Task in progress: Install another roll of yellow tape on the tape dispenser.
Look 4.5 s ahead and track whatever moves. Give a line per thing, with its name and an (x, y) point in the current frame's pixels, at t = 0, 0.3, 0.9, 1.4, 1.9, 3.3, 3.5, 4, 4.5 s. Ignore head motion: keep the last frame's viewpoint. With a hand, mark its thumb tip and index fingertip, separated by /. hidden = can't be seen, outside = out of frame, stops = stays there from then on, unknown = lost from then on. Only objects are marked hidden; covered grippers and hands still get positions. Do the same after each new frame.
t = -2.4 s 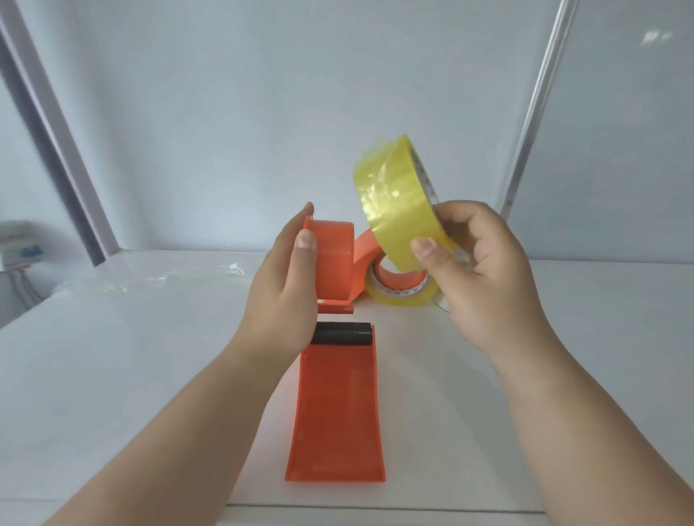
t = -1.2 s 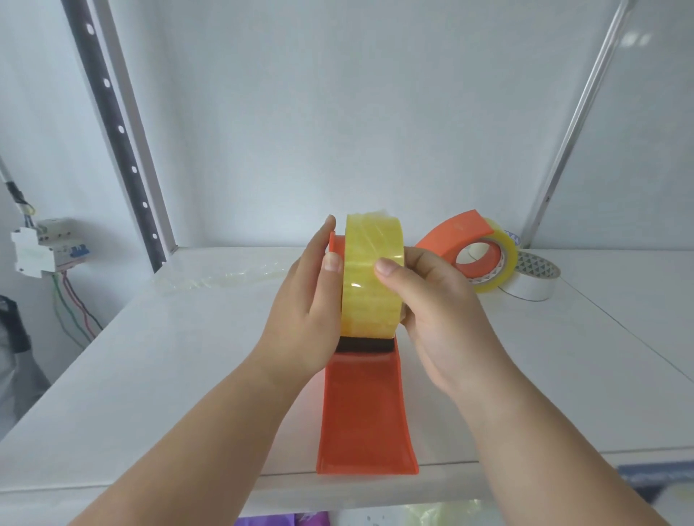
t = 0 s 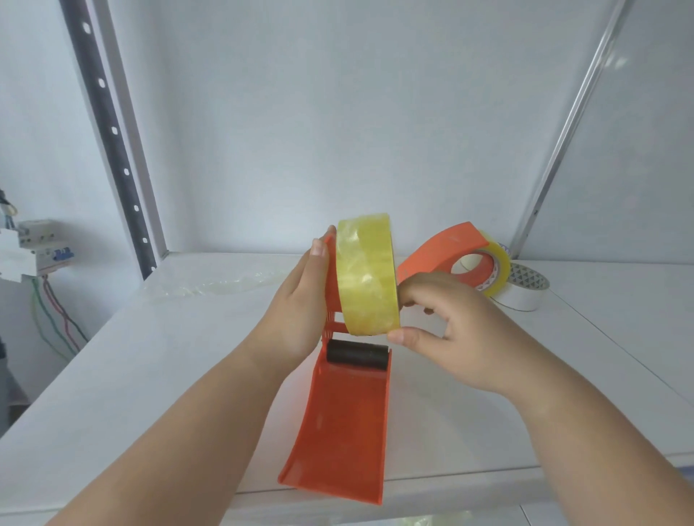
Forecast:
orange tape dispenser: (349, 374) (348, 374) (355, 376) (359, 368) (358, 360) (365, 349) (359, 360) (356, 361) (338, 370)
yellow tape roll: (368, 274) (362, 278) (364, 279) (359, 277) (356, 281) (327, 332) (326, 331) (321, 346) (308, 339)
left hand: (320, 242)/(346, 262) (325, 238)/(376, 260) (365, 263)/(358, 220) (358, 235)/(342, 200) (349, 255)/(342, 197) (336, 314)/(357, 259) (316, 298)/(366, 270) (374, 289)/(347, 270) (346, 293)/(354, 274)
right hand: (387, 329)/(383, 316) (390, 321)/(372, 312) (396, 282)/(397, 218) (363, 309)/(372, 209) (358, 286)/(359, 218) (343, 378)/(350, 263) (390, 310)/(366, 257) (394, 264)/(352, 260) (373, 310)/(362, 309)

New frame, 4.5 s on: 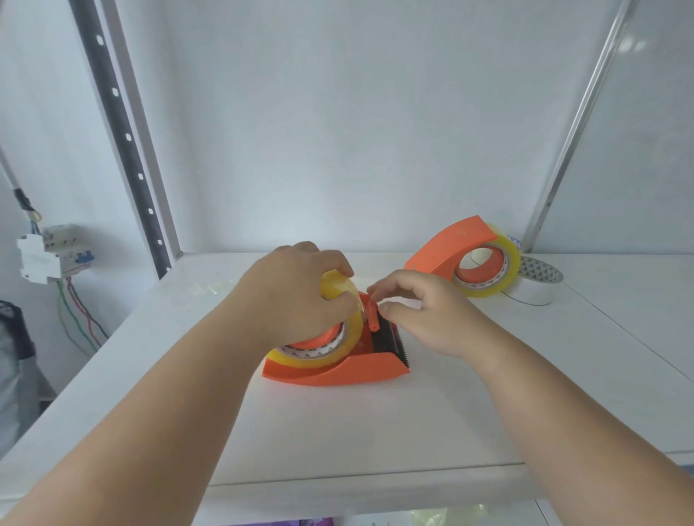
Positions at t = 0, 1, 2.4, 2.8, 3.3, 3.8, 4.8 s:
orange tape dispenser: (345, 364) (347, 362) (332, 350) stops
yellow tape roll: (314, 334) (318, 329) (302, 313) stops
left hand: (351, 288)/(359, 270) (366, 286)/(366, 265) (346, 273)/(350, 262) stops
right hand: (379, 305)/(368, 304) (368, 335)/(365, 326) (356, 304)/(346, 306) (357, 296)/(352, 304) (355, 292)/(358, 301) (354, 308)/(351, 305) (361, 292)/(358, 297)

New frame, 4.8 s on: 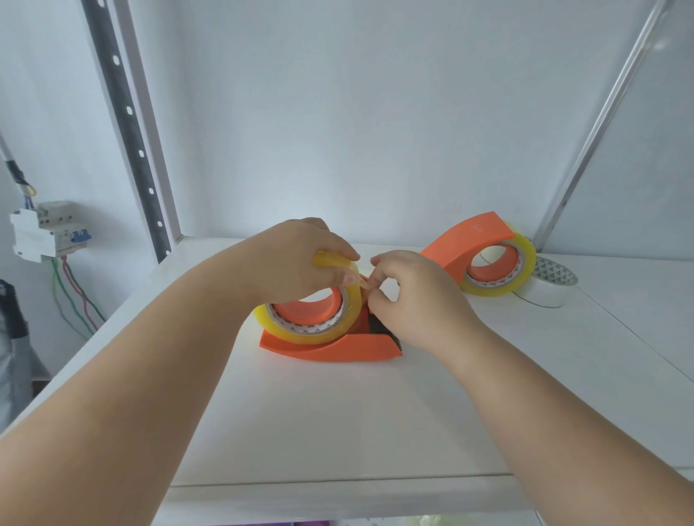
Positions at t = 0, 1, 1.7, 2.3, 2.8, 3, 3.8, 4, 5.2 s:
orange tape dispenser: (336, 347) (341, 349) (342, 347) (341, 348) (341, 345) (339, 344) (354, 338) (358, 337) (368, 335)
yellow tape roll: (308, 305) (315, 306) (312, 305) (315, 305) (312, 303) (310, 302) (325, 307) (329, 309) (335, 300)
left hand: (357, 269)/(366, 255) (364, 270)/(368, 254) (362, 269)/(367, 254) (364, 271)/(371, 254) (360, 270)/(366, 255) (358, 268)/(362, 254) (373, 272)/(373, 255) (378, 273)/(374, 255) (384, 282)/(393, 268)
right hand: (372, 287)/(369, 292) (365, 300)/(374, 306) (366, 316)/(379, 315) (343, 325)/(369, 324) (372, 317)/(380, 324) (374, 302)/(383, 317) (415, 294)/(408, 301) (431, 283)/(419, 288) (394, 315)/(398, 305)

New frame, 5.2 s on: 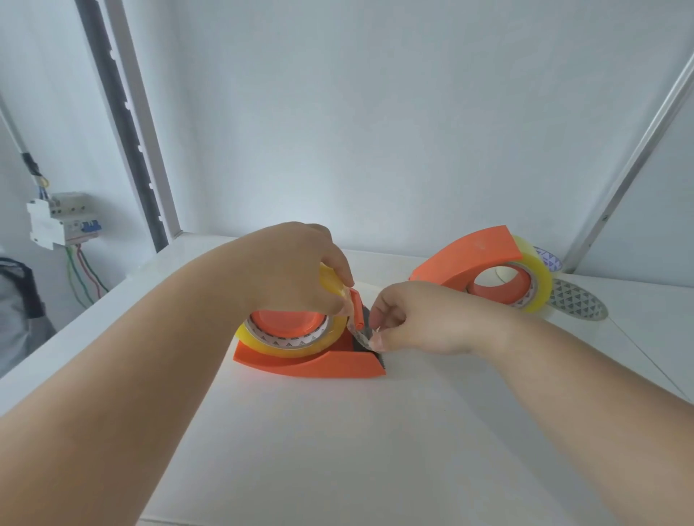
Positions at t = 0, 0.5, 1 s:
left hand: (353, 302)/(363, 287) (345, 301)/(356, 285) (338, 283)/(344, 266)
right hand: (364, 340)/(369, 329) (373, 313)/(380, 318) (386, 300)/(389, 312)

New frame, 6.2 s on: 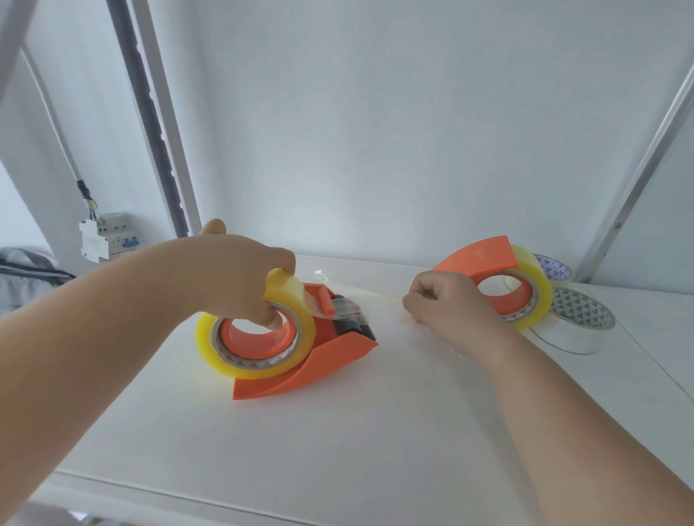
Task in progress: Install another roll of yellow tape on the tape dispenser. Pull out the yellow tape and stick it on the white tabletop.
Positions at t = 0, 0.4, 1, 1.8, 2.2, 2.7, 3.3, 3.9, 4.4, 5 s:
orange tape dispenser: hidden hidden (324, 331) (368, 266) (356, 241) (353, 232) (323, 272) (323, 289) (317, 288) (294, 297)
yellow tape roll: hidden hidden (259, 304) (309, 281) (324, 289) (347, 285) (348, 314) (331, 327) (349, 320) (335, 315)
right hand: (407, 299)/(415, 313) (412, 291)/(421, 302) (423, 283)/(426, 299) (377, 270)/(385, 261) (386, 256)/(374, 243) (345, 291)/(383, 218) (354, 304)/(349, 259) (321, 304)/(305, 264) (343, 310)/(332, 268) (321, 303)/(294, 273)

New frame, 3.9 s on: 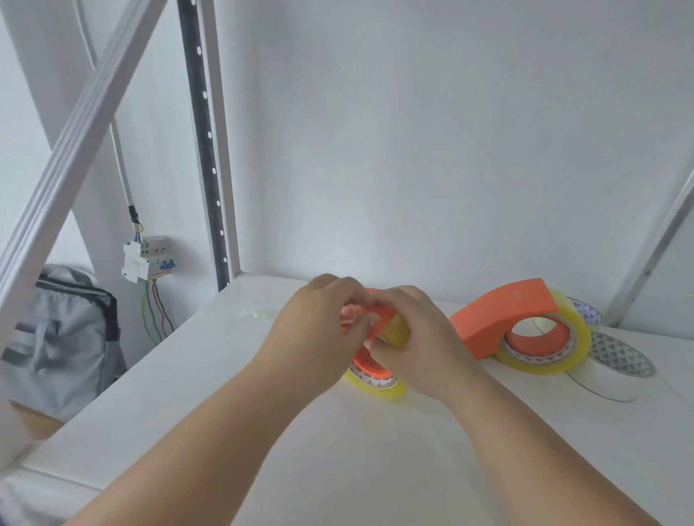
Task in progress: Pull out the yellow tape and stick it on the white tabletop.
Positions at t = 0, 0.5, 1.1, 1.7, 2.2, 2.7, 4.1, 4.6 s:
orange tape dispenser: (371, 323) (366, 322) (344, 329) (340, 327) (319, 354) (334, 361) (350, 366) (353, 367)
yellow tape roll: (378, 361) (397, 355) (383, 349) (379, 348) (375, 358) (390, 364) (412, 370) (414, 370)
left hand: (371, 308)/(373, 300) (257, 276)/(272, 274) (192, 332)/(207, 326) (280, 363)/(291, 334) (278, 357)/(296, 332) (274, 358)/(289, 333) (268, 358)/(287, 345) (288, 347)/(270, 358)
right hand: (368, 338)/(356, 299) (390, 345)/(382, 303) (369, 337)/(346, 306) (365, 339)/(343, 306) (288, 334)/(286, 306) (313, 343)/(320, 342) (333, 360)/(327, 345) (338, 360)/(328, 346)

